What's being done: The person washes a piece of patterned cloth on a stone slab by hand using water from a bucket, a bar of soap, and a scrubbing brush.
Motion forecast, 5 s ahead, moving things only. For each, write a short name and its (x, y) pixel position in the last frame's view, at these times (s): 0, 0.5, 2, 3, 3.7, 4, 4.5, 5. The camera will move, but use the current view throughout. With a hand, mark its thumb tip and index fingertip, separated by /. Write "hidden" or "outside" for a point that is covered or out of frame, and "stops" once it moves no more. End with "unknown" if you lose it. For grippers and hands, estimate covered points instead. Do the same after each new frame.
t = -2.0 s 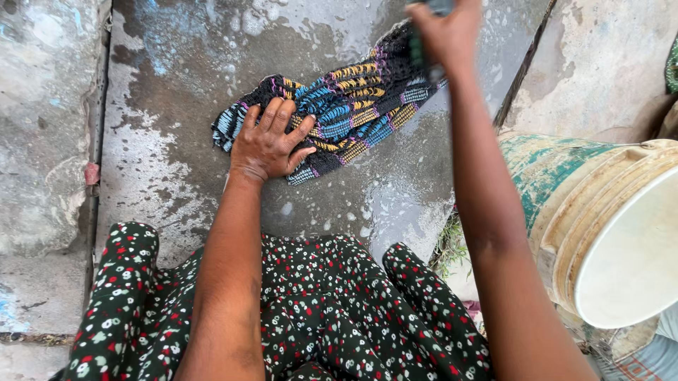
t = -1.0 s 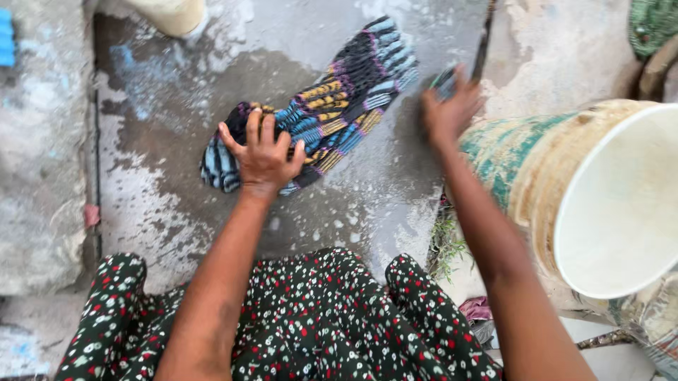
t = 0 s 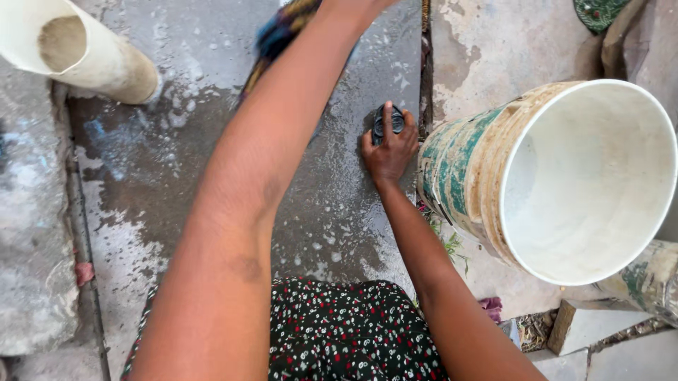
patterned knitted cloth: (284, 37) (370, 12) (257, 122) (255, 125) (260, 117) stops
dark oval scrubbing brush: (388, 124) (388, 125) (306, 66) (290, 85) (373, 61) (373, 61) (373, 61) (363, 59)
left hand: (356, 29)/outside (343, 43)/(323, 13) (233, 166)/(203, 154) (231, 164)/(201, 152) stops
right hand: (371, 132)/(390, 102) (372, 133)/(390, 102) (314, 95)/(320, 58) (306, 110)/(303, 77) (329, 83)/(331, 82) (320, 85)/(324, 85) (347, 61)/(352, 64) (362, 78)/(371, 37)

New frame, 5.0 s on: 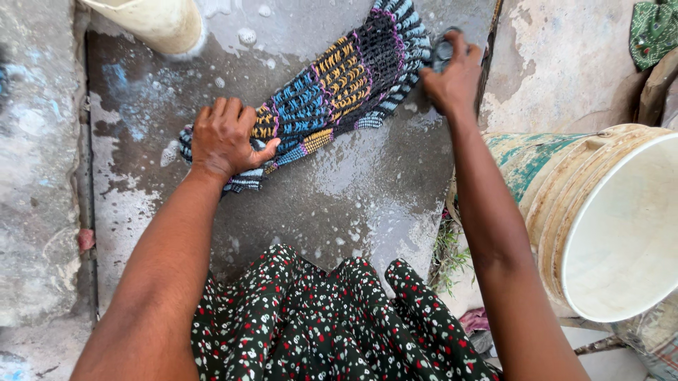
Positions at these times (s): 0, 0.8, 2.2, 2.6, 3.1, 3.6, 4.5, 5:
patterned knitted cloth: (318, 98) (327, 83) (309, 98) (309, 98) (307, 99) (303, 99) (325, 75) (319, 78)
dark oval scrubbing brush: (445, 58) (279, 117) (391, 31) (406, 24) (383, 41) (381, 58) (295, 103) (269, 112)
right hand: (425, 74)/(446, 33) (307, 140)/(285, 111) (382, 66)/(390, 29) (391, 58)/(400, 25) (373, 78)/(380, 46) (378, 92)/(384, 58) (326, 116)/(324, 75) (303, 130)/(296, 95)

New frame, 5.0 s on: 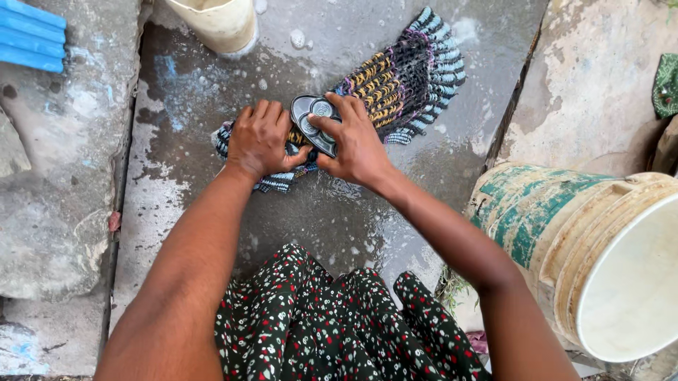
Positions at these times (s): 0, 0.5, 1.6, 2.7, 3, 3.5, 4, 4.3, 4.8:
patterned knitted cloth: (362, 95) (349, 107) (347, 115) (342, 94) (300, 160) (357, 139) (338, 137) (332, 142) (328, 142)
dark oval scrubbing brush: (316, 123) (341, 105) (424, 99) (394, 160) (399, 161) (400, 163) (403, 163) (400, 121) (427, 83)
left hand: (307, 150)/(282, 128) (309, 148)/(283, 126) (311, 151)/(287, 129) (310, 81)/(288, 58) (305, 127)/(317, 131) (416, 33)/(396, 25) (337, 170)/(336, 145) (332, 182)/(328, 158) (331, 184)/(329, 163)
right hand: (337, 142)/(337, 108) (362, 124)/(363, 93) (405, 116)/(428, 91) (375, 173)/(400, 154) (376, 173)/(402, 154) (376, 175)/(402, 155) (379, 164)/(406, 154) (382, 136)/(401, 117) (406, 86)/(425, 76)

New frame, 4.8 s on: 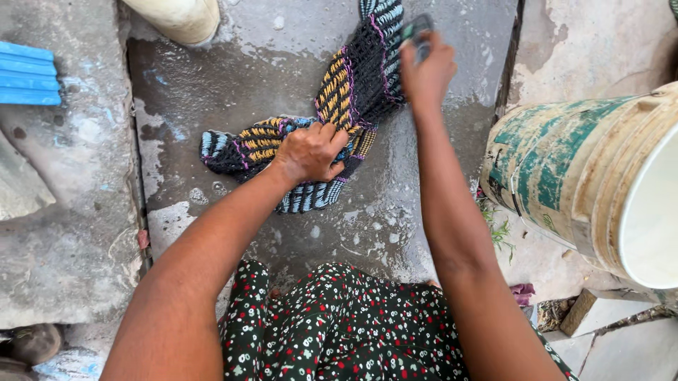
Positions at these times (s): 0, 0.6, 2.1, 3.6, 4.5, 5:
patterned knitted cloth: (328, 122) (321, 120) (304, 150) hidden (337, 91) (317, 107)
dark oval scrubbing brush: (417, 38) (221, 87) (221, 87) (193, 163) (211, 152) (211, 152)
left hand: (340, 164)/(333, 142) (332, 165)/(329, 144) (336, 167)/(328, 142) (279, 132)/(263, 128) (338, 164)/(343, 116) (338, 165)/(340, 120)
right hand: (396, 47)/(414, 33) (326, 33)/(333, 21) (352, 109)/(364, 116) unknown

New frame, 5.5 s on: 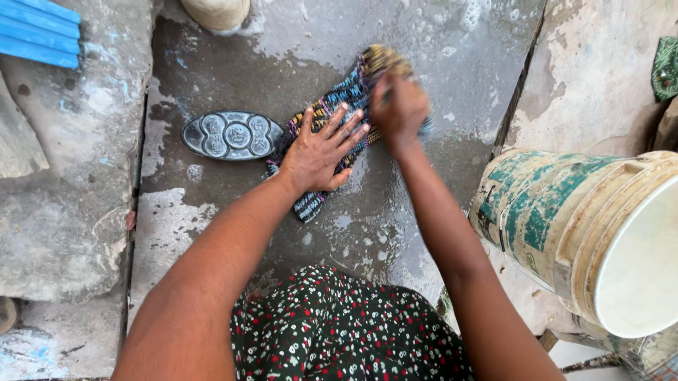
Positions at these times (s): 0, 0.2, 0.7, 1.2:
patterned knitted cloth: (344, 111) (353, 108) (360, 125) (360, 125)
left hand: (348, 172)/(362, 127) (343, 169)/(364, 127) (363, 179)/(349, 149) (354, 181)/(362, 148)
right hand: (389, 75)/(391, 74) (440, 46)/(449, 48) (445, 52)/(468, 72) (443, 82)/(462, 62)

